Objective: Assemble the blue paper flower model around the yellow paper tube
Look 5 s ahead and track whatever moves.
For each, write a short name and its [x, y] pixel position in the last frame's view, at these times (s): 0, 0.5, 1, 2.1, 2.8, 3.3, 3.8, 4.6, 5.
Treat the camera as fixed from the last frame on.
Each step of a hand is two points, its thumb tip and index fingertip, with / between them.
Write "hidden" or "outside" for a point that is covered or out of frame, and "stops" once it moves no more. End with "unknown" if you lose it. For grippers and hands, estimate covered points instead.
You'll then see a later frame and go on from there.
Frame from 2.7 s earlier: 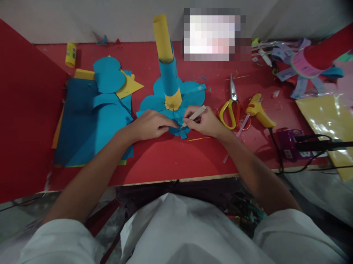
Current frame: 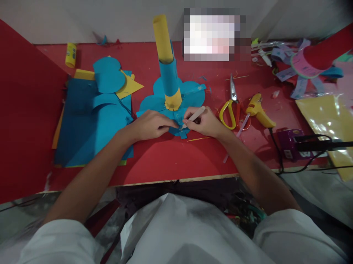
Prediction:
white pen: [194, 117] [208, 102] [200, 105] [196, 106] [221, 91] [199, 104] [198, 107] stops
left hand: [166, 126]/[178, 129] [155, 93]/[160, 88] [168, 106]/[169, 85] [170, 110]/[175, 102] [174, 126]/[177, 125] [171, 124]/[175, 127] [171, 121]/[175, 117] stops
right hand: [182, 122]/[187, 125] [198, 98]/[190, 96] [190, 107]/[183, 96] [185, 108]/[183, 100] [215, 82]/[207, 86] [191, 102]/[185, 111] [182, 111]/[187, 112] stops

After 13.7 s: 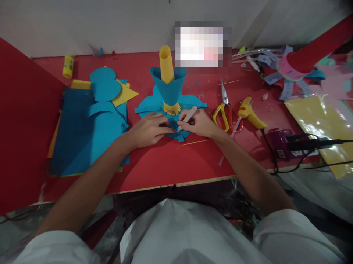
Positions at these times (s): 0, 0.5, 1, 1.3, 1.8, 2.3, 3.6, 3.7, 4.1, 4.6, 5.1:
white pen: [188, 117] [189, 116] [188, 117] [188, 118] [187, 118] [189, 117] [190, 113] [190, 112] [194, 103] [191, 106] [195, 103]
left hand: [165, 129]/[174, 133] [165, 129]/[175, 132] [165, 129]/[174, 132] [165, 130]/[174, 132] [165, 129]/[175, 132] [164, 128]/[172, 131] [164, 116]/[163, 93] [164, 116]/[165, 94] [158, 112]/[164, 97] [160, 114]/[167, 102] [162, 119]/[169, 115]
right hand: [177, 123]/[182, 124] [178, 121]/[184, 123] [178, 123]/[184, 125] [179, 124]/[184, 125] [178, 125]/[184, 126] [177, 123]/[183, 125] [179, 112]/[176, 105] [178, 113]/[176, 105] [181, 109]/[181, 103] [181, 110]/[180, 104] [185, 105]/[181, 102]

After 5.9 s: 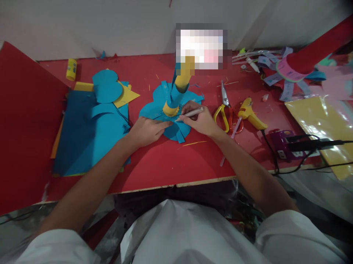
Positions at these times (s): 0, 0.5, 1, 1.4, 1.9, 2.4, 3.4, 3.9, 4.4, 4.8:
white pen: [190, 114] [202, 105] [193, 113] [191, 114] stops
right hand: [178, 117]/[183, 117] [191, 102]/[199, 115] [179, 116]/[179, 117] [179, 116]/[179, 117] [178, 117]/[182, 117] [178, 117]/[180, 118] stops

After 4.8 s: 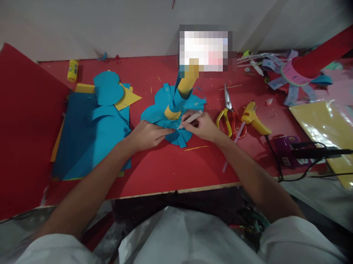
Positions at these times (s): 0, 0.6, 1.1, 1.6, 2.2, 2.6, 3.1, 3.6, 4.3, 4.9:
right hand: [181, 124]/[183, 124] [182, 124]/[185, 125] [181, 126]/[186, 127] [180, 128]/[184, 129] stops

